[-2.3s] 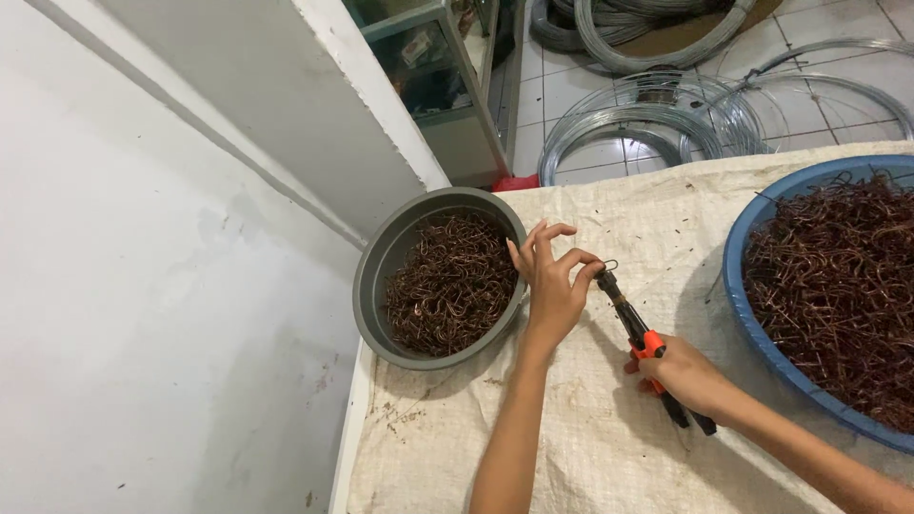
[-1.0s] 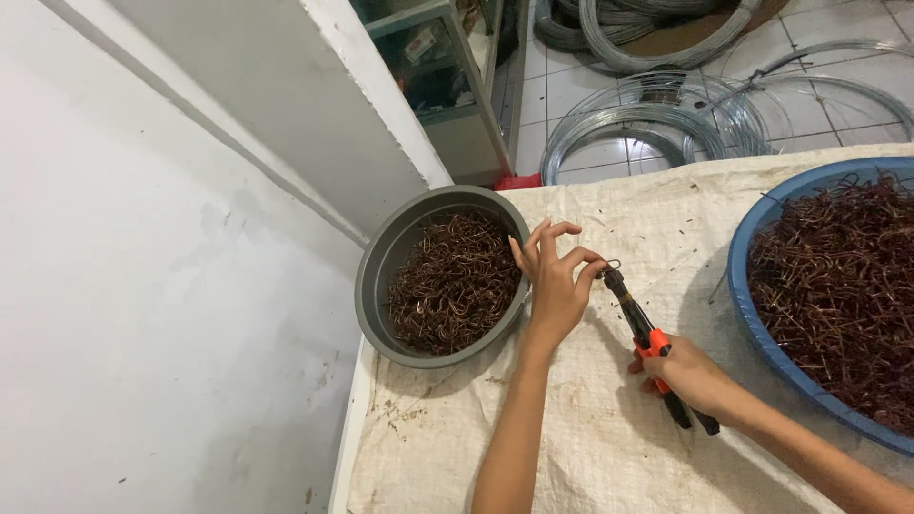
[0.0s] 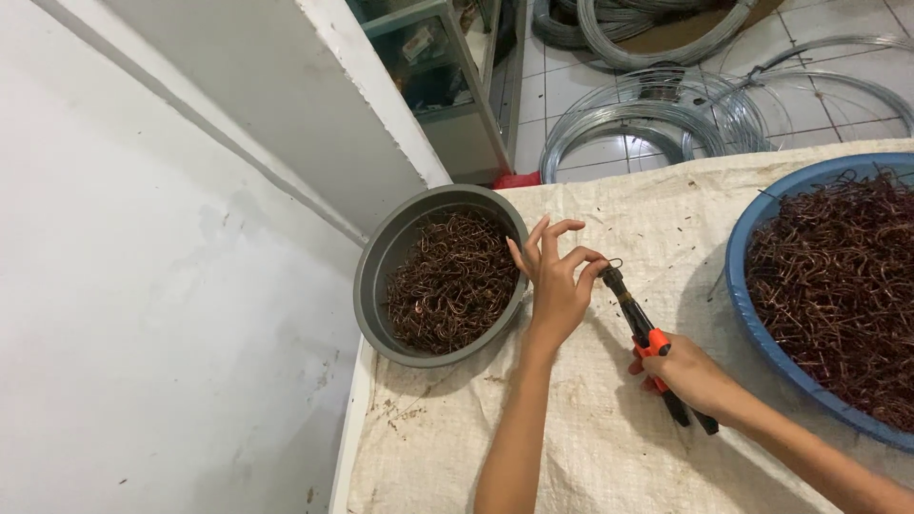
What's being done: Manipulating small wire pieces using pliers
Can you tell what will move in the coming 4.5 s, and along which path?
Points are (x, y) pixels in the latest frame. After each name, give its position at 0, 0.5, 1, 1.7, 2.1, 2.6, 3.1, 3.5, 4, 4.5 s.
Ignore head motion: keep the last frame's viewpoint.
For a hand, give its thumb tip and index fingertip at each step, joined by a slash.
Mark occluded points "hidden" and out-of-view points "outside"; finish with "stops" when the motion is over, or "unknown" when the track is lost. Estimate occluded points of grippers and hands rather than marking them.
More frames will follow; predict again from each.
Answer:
orange and black cutting pliers: (648, 338) (649, 339) (648, 340) (649, 339) (648, 340) (648, 339) (651, 341) (649, 341) (653, 361) (653, 358)
small looped copper wire piece: (614, 263) (616, 263) (616, 263) (615, 263) (617, 263) (616, 262) (622, 263) (619, 264) (629, 282) (631, 285)
left hand: (610, 260)/(600, 265) (613, 260)/(602, 266) (612, 261)/(602, 266) (612, 261)/(602, 267) (613, 261)/(603, 265) (611, 261)/(603, 266) (620, 261)/(608, 265) (609, 261)/(606, 268) (618, 274)/(619, 283) (621, 279)/(619, 283)
right hand: (641, 367)/(640, 368) (645, 369)/(639, 370) (639, 370)/(638, 371) (644, 371)/(640, 374) (643, 370)/(639, 372) (640, 370)/(641, 370) (638, 372)/(642, 375) (633, 358)/(644, 369) (632, 377)/(647, 385) (625, 375)/(652, 385)

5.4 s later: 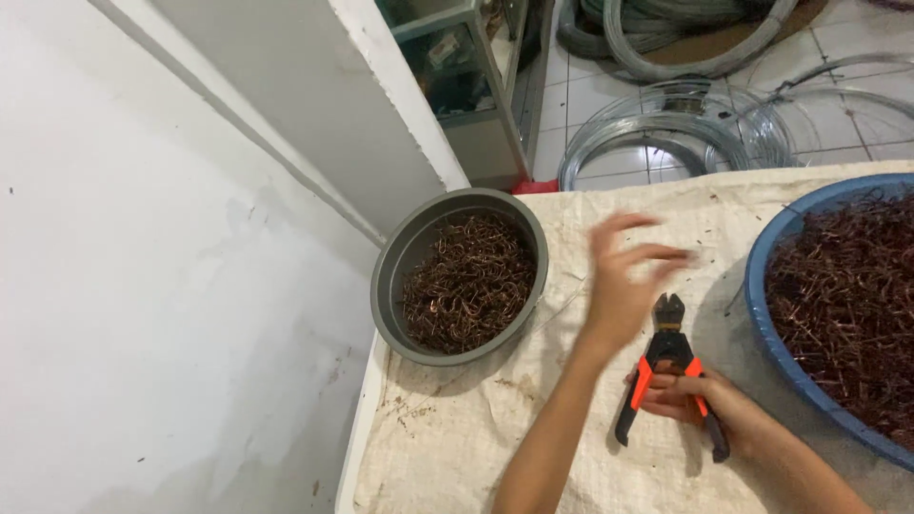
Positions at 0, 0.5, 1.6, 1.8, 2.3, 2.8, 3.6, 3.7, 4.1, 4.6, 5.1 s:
orange and black cutting pliers: (668, 357) (654, 358) (586, 362) (591, 360) (596, 362) (592, 369) (630, 346) (623, 351) stops
left hand: (688, 263)/(687, 251) (646, 287)/(646, 263) (479, 269)/(468, 257) (469, 260)/(460, 263) (489, 270)/(482, 264) (698, 278)/(682, 247) (473, 286)/(455, 265) (464, 289)/(443, 270) (482, 302)/(466, 288) (483, 297)/(460, 288) (477, 298)/(466, 294)
right hand: (663, 390)/(643, 369) (659, 412)/(619, 374) (591, 400)/(564, 367) (595, 398)/(570, 367) (596, 399)/(571, 368) (596, 391)/(572, 392) (626, 373)/(643, 337) (613, 382)/(632, 338) (517, 289)/(523, 281) (492, 260)/(496, 258) (481, 265)/(480, 264)

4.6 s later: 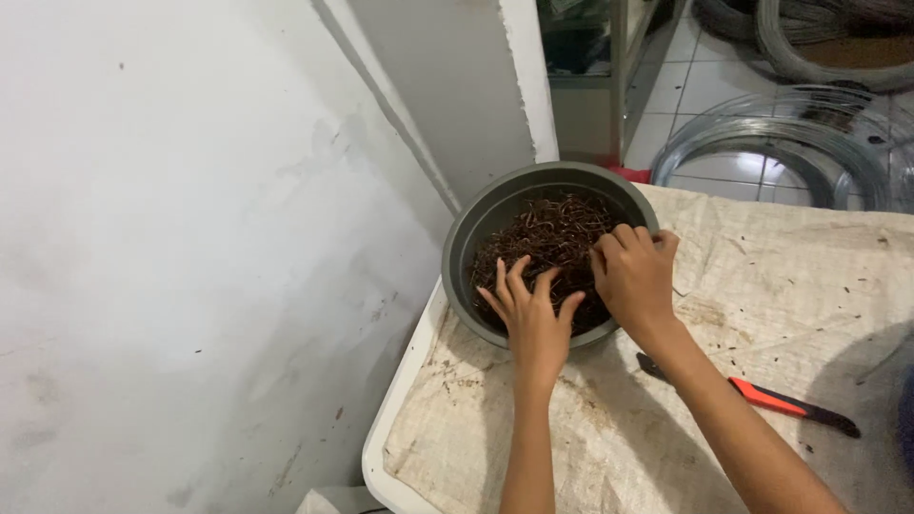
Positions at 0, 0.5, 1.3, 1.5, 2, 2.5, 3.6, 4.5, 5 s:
orange and black cutting pliers: (735, 388) (735, 388) (735, 388) (735, 388) (735, 388) (730, 412) (806, 362) (817, 378) (810, 382)
bent knotted copper wire piece: hidden hidden (588, 261) (622, 276) (724, 335) (757, 303) (773, 307) (747, 295) (737, 284)
left hand: (583, 294)/(557, 276) (575, 292)/(562, 284) (555, 276)/(539, 271) (584, 284)/(578, 266) (725, 320)/(720, 315) (738, 286)/(730, 284) (750, 300)/(741, 296) (729, 290)/(715, 279) (715, 282)/(717, 275)
right hand: (596, 253)/(603, 252) (589, 257)/(589, 256) (603, 254)/(603, 252) (631, 268)/(631, 267) (719, 331)/(713, 324) (703, 452)/(766, 411) (781, 405)/(764, 375) (803, 418)/(776, 398) (808, 433)/(775, 396)

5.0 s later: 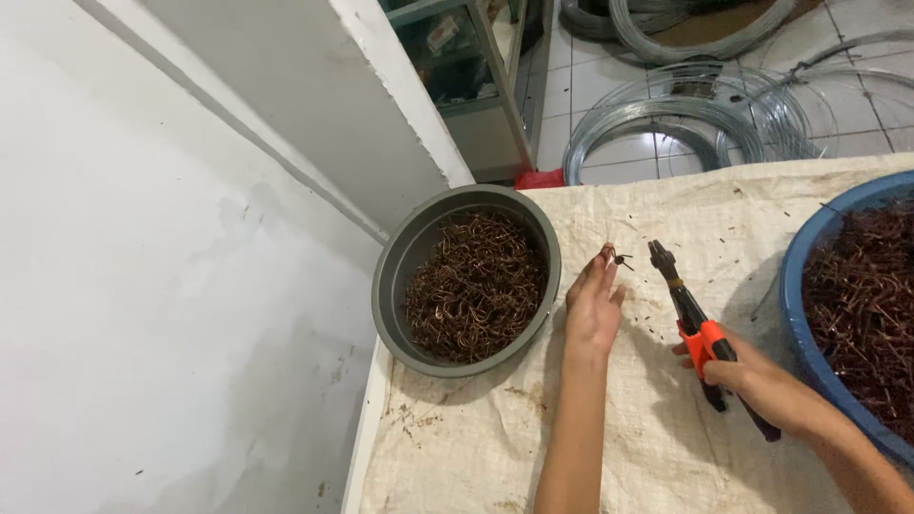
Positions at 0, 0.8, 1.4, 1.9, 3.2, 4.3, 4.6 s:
orange and black cutting pliers: (697, 328) (681, 337) (678, 336) (676, 331) (665, 304) (666, 332) (688, 326)
left hand: (602, 262)/(604, 254) (602, 260)/(603, 256) (629, 272)/(616, 270) (620, 273)/(616, 286) (603, 264)/(604, 264) (609, 259)/(612, 268) (605, 266)/(612, 275)
right hand: (709, 374)/(680, 348) (692, 377)/(665, 361) (679, 372)/(669, 361) (676, 369)/(668, 363) (670, 347)/(642, 328) (668, 366)/(657, 358) (692, 360)/(681, 355)

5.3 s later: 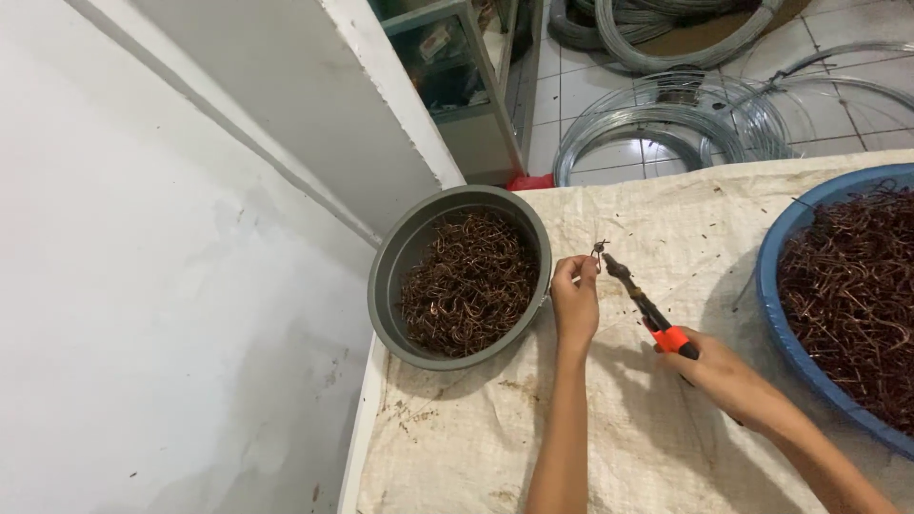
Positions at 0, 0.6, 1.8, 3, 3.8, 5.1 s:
orange and black cutting pliers: (664, 331) (680, 322) (674, 345) (671, 349) (671, 348) (654, 348)
bent knotted copper wire piece: (597, 251) (608, 253) (624, 263) (623, 275) stops
left hand: (591, 260)/(598, 268) (604, 263)/(608, 272) (611, 273)/(602, 293) (617, 279)/(607, 289) (621, 278)/(611, 286) (605, 279)/(609, 279)
right hand: (660, 357)/(667, 363) (672, 358)/(665, 355) (665, 382)/(661, 383) (663, 383)/(654, 388) (658, 383)/(657, 384) (632, 379)/(649, 384)

